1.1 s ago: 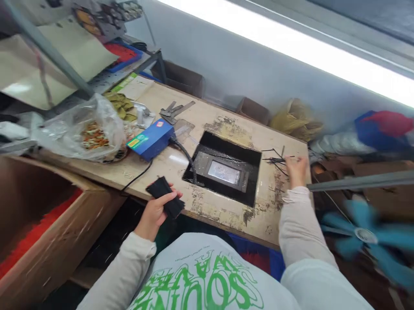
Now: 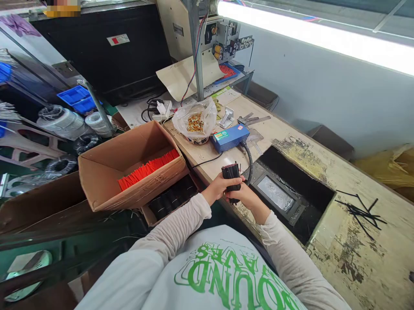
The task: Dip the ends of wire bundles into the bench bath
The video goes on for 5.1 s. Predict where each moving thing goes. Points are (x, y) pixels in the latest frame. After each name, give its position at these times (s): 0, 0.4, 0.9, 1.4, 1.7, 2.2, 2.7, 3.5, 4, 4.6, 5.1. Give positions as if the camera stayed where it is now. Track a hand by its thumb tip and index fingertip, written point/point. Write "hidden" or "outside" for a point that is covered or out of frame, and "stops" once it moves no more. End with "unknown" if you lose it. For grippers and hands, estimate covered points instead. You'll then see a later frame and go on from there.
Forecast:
bundle of black wires: (232, 182) (226, 178) (225, 178) (226, 179) (227, 179) (225, 173) (232, 173) (225, 170) (229, 168) (228, 172) (228, 172)
left hand: (244, 182)/(242, 175) (235, 174)/(232, 169) (234, 173)/(233, 167) (236, 175)/(233, 168) (237, 175)/(235, 168) (235, 170)/(229, 168) (242, 184)/(238, 171) (236, 173)/(234, 170) (235, 173)/(231, 167) (232, 175)/(231, 167) (231, 177)/(231, 167)
right hand: (226, 195)/(225, 191) (228, 196)/(231, 188) (230, 203)/(227, 193) (229, 205)/(225, 196) (230, 201)/(227, 196) (227, 190)/(235, 170) (227, 190)/(227, 188) (228, 182)/(235, 168) (226, 180)/(228, 167) (226, 179)/(227, 168) (227, 183)/(229, 168)

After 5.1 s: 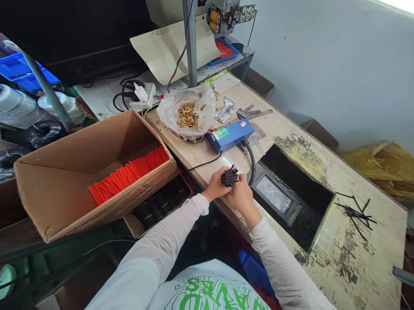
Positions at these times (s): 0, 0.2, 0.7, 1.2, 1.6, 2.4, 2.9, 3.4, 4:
bundle of black wires: (229, 178) (229, 178) (227, 180) (228, 180) (227, 180) (226, 180) (227, 180) (227, 177) (200, 203)
left hand: (233, 184)/(233, 173) (234, 184)/(235, 174) (234, 187)/(233, 176) (235, 186)/(234, 173) (235, 185)/(234, 174) (235, 185)/(233, 175) (235, 185)/(234, 172) (239, 186)/(234, 182) (211, 207)/(210, 196)
right hand: (228, 190)/(229, 173) (227, 192)/(234, 167) (231, 191)/(230, 165) (231, 192)/(222, 170) (232, 192)/(227, 168) (234, 191)/(224, 169) (239, 191)/(226, 168) (239, 186)/(245, 160) (221, 203)/(217, 179)

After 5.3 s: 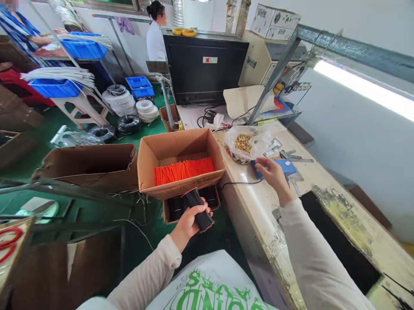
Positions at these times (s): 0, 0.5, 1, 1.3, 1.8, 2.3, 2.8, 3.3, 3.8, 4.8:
bundle of black wires: (199, 210) (178, 213) (185, 206) (182, 209) (209, 205) (238, 218) (252, 225) (264, 223) (265, 222) (269, 211)
thin pale rubber band: hidden hidden hidden (240, 170) (228, 182) (248, 205) (265, 215) (292, 219) (284, 237) (268, 212)
left hand: (206, 208)/(205, 202) (186, 208)/(183, 203) (193, 203)/(190, 198) (191, 206)/(189, 201) (217, 205)/(217, 193) (247, 222)/(248, 211) (261, 232)/(261, 219) (274, 247)/(271, 237) (277, 229)/(276, 221) (275, 224)/(277, 214)
right hand: (255, 165)/(254, 161) (244, 147)/(243, 148) (244, 147)/(242, 146) (242, 164)/(243, 165) (233, 181)/(236, 184) (251, 201)/(254, 205) (269, 209)/(269, 213) (306, 258)/(294, 190) (288, 278)/(285, 218) (319, 209)/(317, 203)

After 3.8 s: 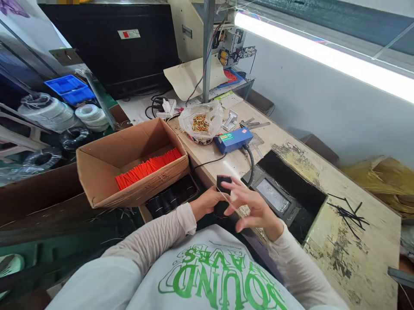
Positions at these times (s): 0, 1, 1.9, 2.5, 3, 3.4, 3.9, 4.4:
bundle of black wires: (223, 193) (228, 182) (210, 170) (224, 176) (222, 183) (223, 185) (227, 187) (229, 182)
thin pale rubber band: (230, 201) (228, 183) (205, 165) (222, 171) (219, 178) (221, 180) (225, 182) (229, 187)
flat metal scraper: hidden hidden hidden (274, 185) (268, 182) (279, 194) (293, 210) (266, 150)
left hand: (233, 195)/(233, 189) (235, 191)/(236, 182) (216, 165)/(212, 163) (231, 177)/(226, 170) (230, 185)/(225, 178) (232, 186)/(227, 179) (235, 188)/(230, 182) (242, 194)/(237, 188)
right hand: (236, 233)/(228, 184) (256, 166)/(252, 161) unknown

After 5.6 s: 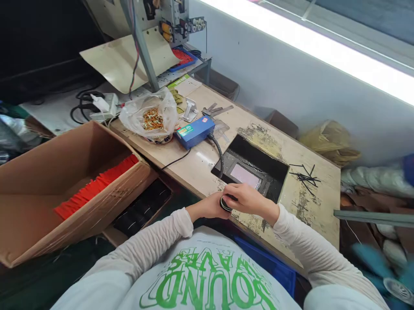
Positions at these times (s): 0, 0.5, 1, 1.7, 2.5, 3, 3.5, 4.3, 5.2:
bundle of black wires: (226, 202) (250, 176) (242, 170) (242, 169) (250, 174) (232, 191) (232, 190) (224, 192) (220, 194)
thin pale rubber band: (224, 205) (253, 175) (244, 169) (250, 172) (259, 176) hidden hidden hidden hidden
left hand: (231, 218)/(229, 209) (206, 176)/(203, 166) (203, 176)/(203, 171) (203, 176)/(204, 171) (221, 191)/(218, 178) (249, 201)/(245, 192) (251, 205)/(244, 192) (240, 202)/(237, 189) (237, 206)/(236, 186)
right hand: (225, 197)/(227, 201) (256, 170)/(256, 173) (245, 165)/(247, 166) (244, 165)/(246, 165) (266, 171)/(262, 175) (240, 190)/(238, 198) (241, 192)/(235, 192) (240, 195)/(237, 196) (233, 196)/(227, 199)

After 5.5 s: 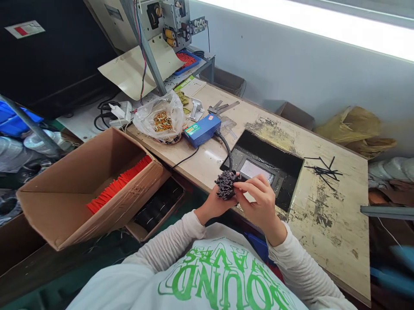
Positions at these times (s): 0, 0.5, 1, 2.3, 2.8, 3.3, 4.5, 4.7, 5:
bundle of black wires: (227, 187) (227, 187) (229, 189) (230, 187) (227, 182) (230, 179) (263, 170) stops
thin pale rubber band: hidden hidden hidden hidden (233, 192) (238, 185) hidden hidden hidden
left hand: (244, 199)/(242, 175) (242, 198)/(241, 174) (242, 200)/(241, 178) (243, 201)/(240, 191) (239, 183)/(236, 177) (240, 175)/(236, 173) (221, 173)/(217, 164) stops
right hand: (238, 188)/(232, 188) (239, 185)/(231, 188) (233, 187)/(234, 191) (233, 187)/(231, 189) (249, 188)/(238, 182) unknown

